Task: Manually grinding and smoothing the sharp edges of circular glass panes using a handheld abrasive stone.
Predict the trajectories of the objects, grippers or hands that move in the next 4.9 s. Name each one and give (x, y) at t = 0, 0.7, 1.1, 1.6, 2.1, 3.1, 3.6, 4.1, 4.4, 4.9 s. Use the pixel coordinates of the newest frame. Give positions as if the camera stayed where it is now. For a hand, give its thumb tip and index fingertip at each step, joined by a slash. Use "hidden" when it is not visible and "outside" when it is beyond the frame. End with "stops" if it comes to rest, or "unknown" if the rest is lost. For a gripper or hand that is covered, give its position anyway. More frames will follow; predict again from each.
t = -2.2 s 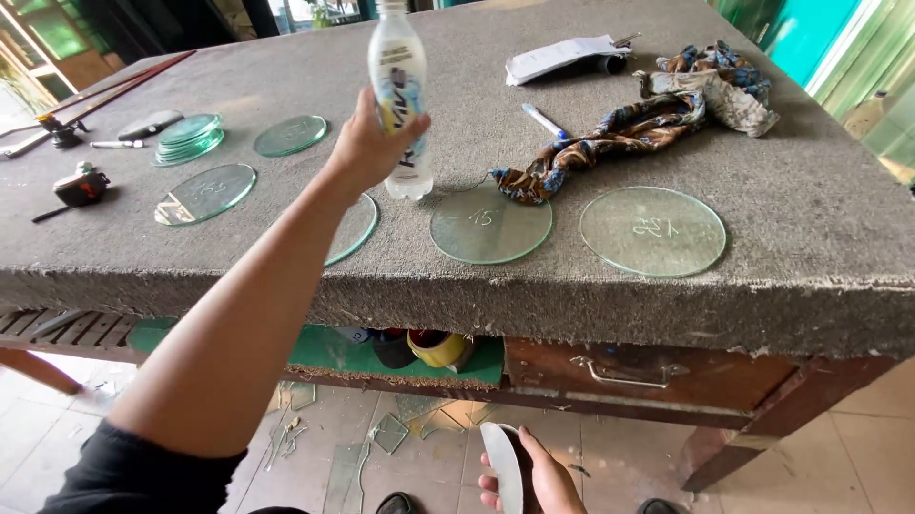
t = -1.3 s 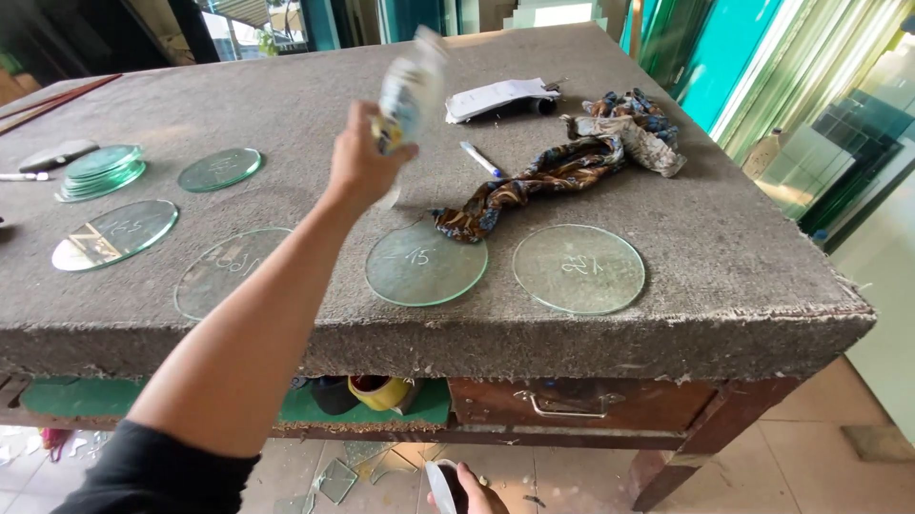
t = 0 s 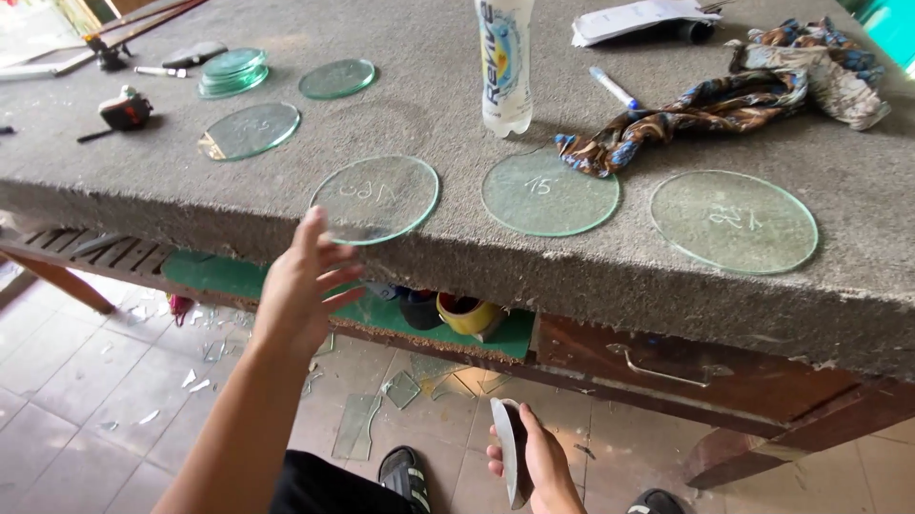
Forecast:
round glass pane marked 160: (375, 200) (376, 333) (442, 411) (468, 432) (465, 446) (466, 442) (470, 442) (476, 443) (458, 423) (475, 466)
half-round abrasive stone: (509, 451) (530, 440) (535, 425) (494, 420) (480, 433) (498, 426) (514, 420) (525, 421) (555, 459) (544, 454)
left hand: (318, 216)/(333, 233) (354, 334)/(359, 314) (433, 414)/(437, 401) (441, 430)/(464, 414) (446, 444)/(472, 426) (463, 446)/(474, 430) (468, 447)/(475, 435) (464, 445)/(471, 439) (445, 409)/(451, 403) (473, 437)/(486, 423)
right hand: (525, 403)/(490, 430) (535, 402)/(520, 422) (547, 418)/(533, 384) (498, 422)/(510, 384) (487, 438)/(500, 399) (510, 429)/(514, 399) (516, 422)/(518, 396) (534, 416)/(518, 422) (583, 426)/(547, 412) (569, 417)/(531, 400)

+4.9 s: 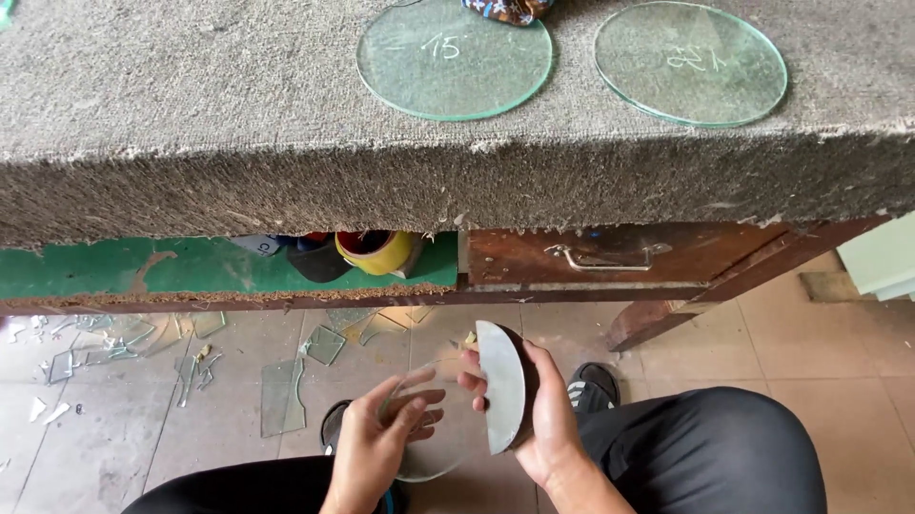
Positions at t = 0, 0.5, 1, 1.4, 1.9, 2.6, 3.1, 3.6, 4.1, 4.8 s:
round glass pane marked 160: (432, 421) (431, 394) (436, 391) (432, 390) (443, 390) (415, 384) (437, 392) (419, 405) (422, 416) (427, 403)
half-round abrasive stone: (505, 385) (471, 372) (472, 364) (462, 363) (486, 353) (496, 401) (506, 362) (438, 384) (437, 395) (456, 377)
left hand: (422, 392)/(432, 369) (427, 398)/(432, 383) (423, 401)/(433, 383) (423, 400)/(428, 386) (427, 399)/(433, 385) (395, 388)/(384, 367) (429, 396)/(436, 369) (435, 415)/(436, 380) (435, 416)/(438, 386) (437, 417)/(432, 381)
right hand: (524, 340)/(478, 331) (474, 370)/(476, 330) (472, 370)/(472, 333) (466, 381)/(462, 339) (494, 350)/(481, 337) (515, 357)/(478, 349) (520, 338)/(503, 312) (466, 380)/(465, 334) (465, 380)/(458, 338) (474, 380)/(467, 345)

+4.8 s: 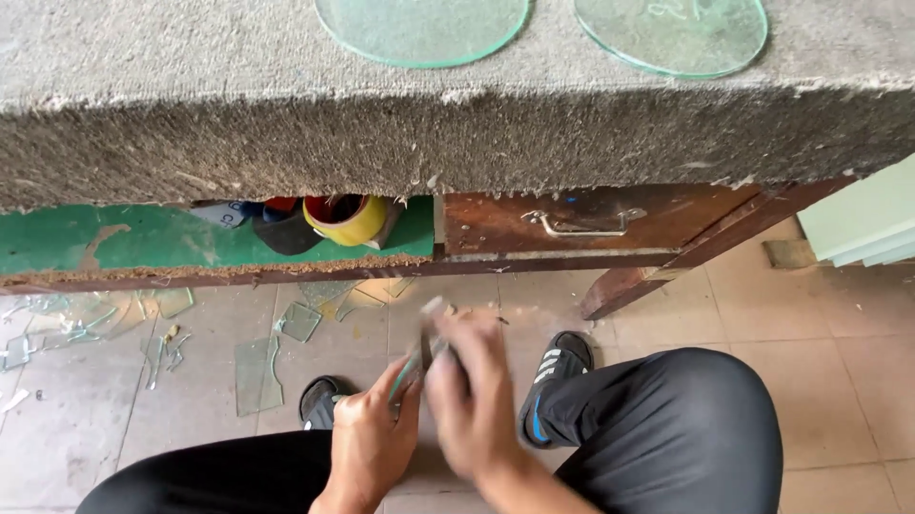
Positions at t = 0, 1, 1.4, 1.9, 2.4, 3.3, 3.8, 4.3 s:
round glass pane marked 160: (407, 376) (397, 396) (386, 361) (405, 376) (403, 368) (417, 369) stops
half-round abrasive stone: (435, 347) (433, 369) (520, 348) (486, 365) (444, 347) (472, 324) (458, 325) (443, 328)
left hand: (417, 389)/(412, 354) (405, 389)/(414, 363) (371, 357)/(371, 335) (400, 374)/(385, 378) (413, 374)/(418, 348) (412, 379)/(422, 351) (407, 379)/(414, 352) (411, 393)/(414, 360)
right hand: (453, 349)/(446, 315) (453, 349)/(445, 310) (542, 301)/(498, 293) (505, 315)/(458, 306) (457, 336)/(457, 296) (476, 327)/(464, 301) (463, 337)/(456, 306) (444, 351)/(440, 313)

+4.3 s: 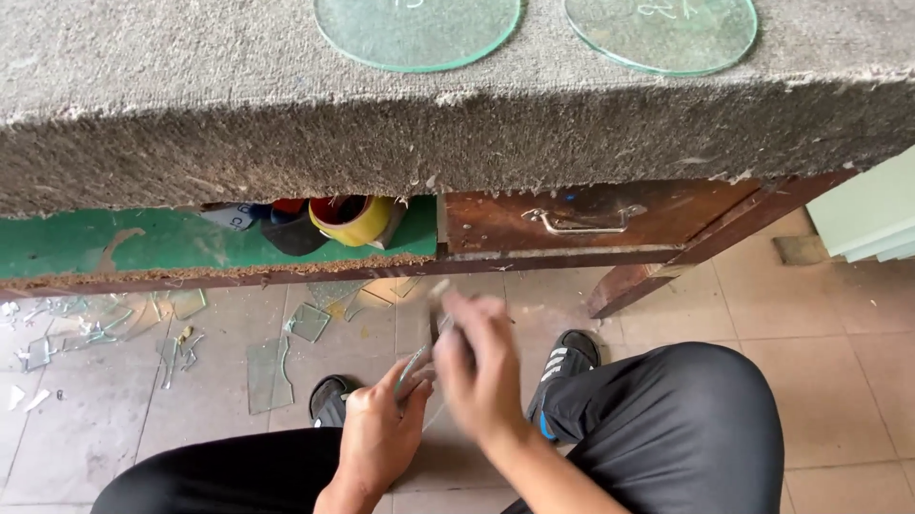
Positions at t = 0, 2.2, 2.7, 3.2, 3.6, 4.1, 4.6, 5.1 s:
round glass pane marked 160: (416, 366) hidden hidden (394, 361) (402, 359) (399, 371) (426, 363) (409, 368)
half-round abrasive stone: (443, 328) hidden hidden hidden (439, 338) (414, 344) (506, 311) (430, 334)

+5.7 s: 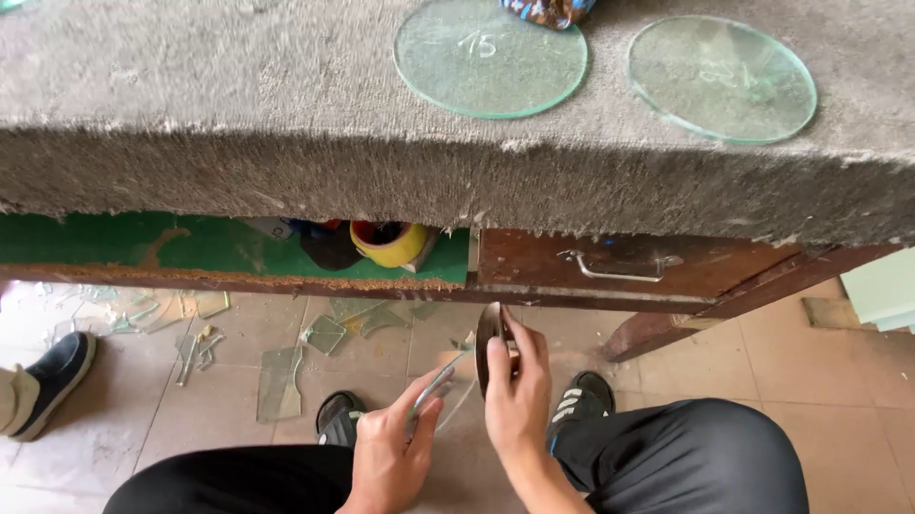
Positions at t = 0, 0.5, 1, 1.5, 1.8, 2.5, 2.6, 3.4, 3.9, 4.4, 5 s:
round glass pane marked 160: (448, 383) (434, 368) (406, 362) (413, 380) (438, 394) (428, 396) (436, 390) (450, 387) (448, 391) (404, 371) (429, 390)
half-round abrasive stone: (492, 350) (490, 354) (489, 358) (488, 361) (489, 371) (454, 379) (467, 365) (502, 359) (505, 362) (527, 383) (497, 390)
left hand: (435, 400)/(443, 369) (409, 379)/(422, 346) (389, 383)/(398, 352) (402, 387)/(401, 368) (426, 389)/(433, 362) (429, 423)/(440, 382) (436, 415)/(445, 375) (438, 409)/(445, 375) (440, 406)/(447, 375) (386, 374)/(381, 351) (418, 383)/(423, 355)

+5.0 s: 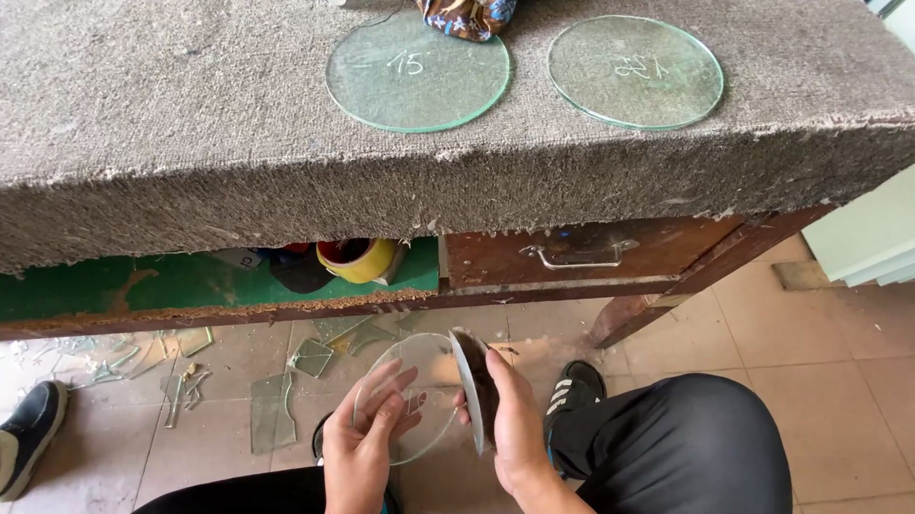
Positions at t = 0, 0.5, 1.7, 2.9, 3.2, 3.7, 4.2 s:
round glass pane marked 160: (409, 398) (424, 396) (419, 404) (426, 374) (412, 404) (406, 400) (393, 396)
half-round abrasive stone: (475, 390) (481, 362) (465, 375) (428, 411) (448, 370) (440, 371) (513, 359)
left hand: (396, 393)/(400, 365) (412, 407)/(417, 375) (420, 406)/(425, 381) (407, 419)/(413, 391) (411, 419)/(418, 382) (408, 420)/(411, 395) (341, 387)/(367, 378)
right hand: (492, 352)/(459, 370) (488, 347)/(482, 325) (491, 358)/(470, 343) (449, 397)/(448, 351) (462, 374)/(457, 338) (454, 377)/(449, 351) (538, 325)/(509, 338)

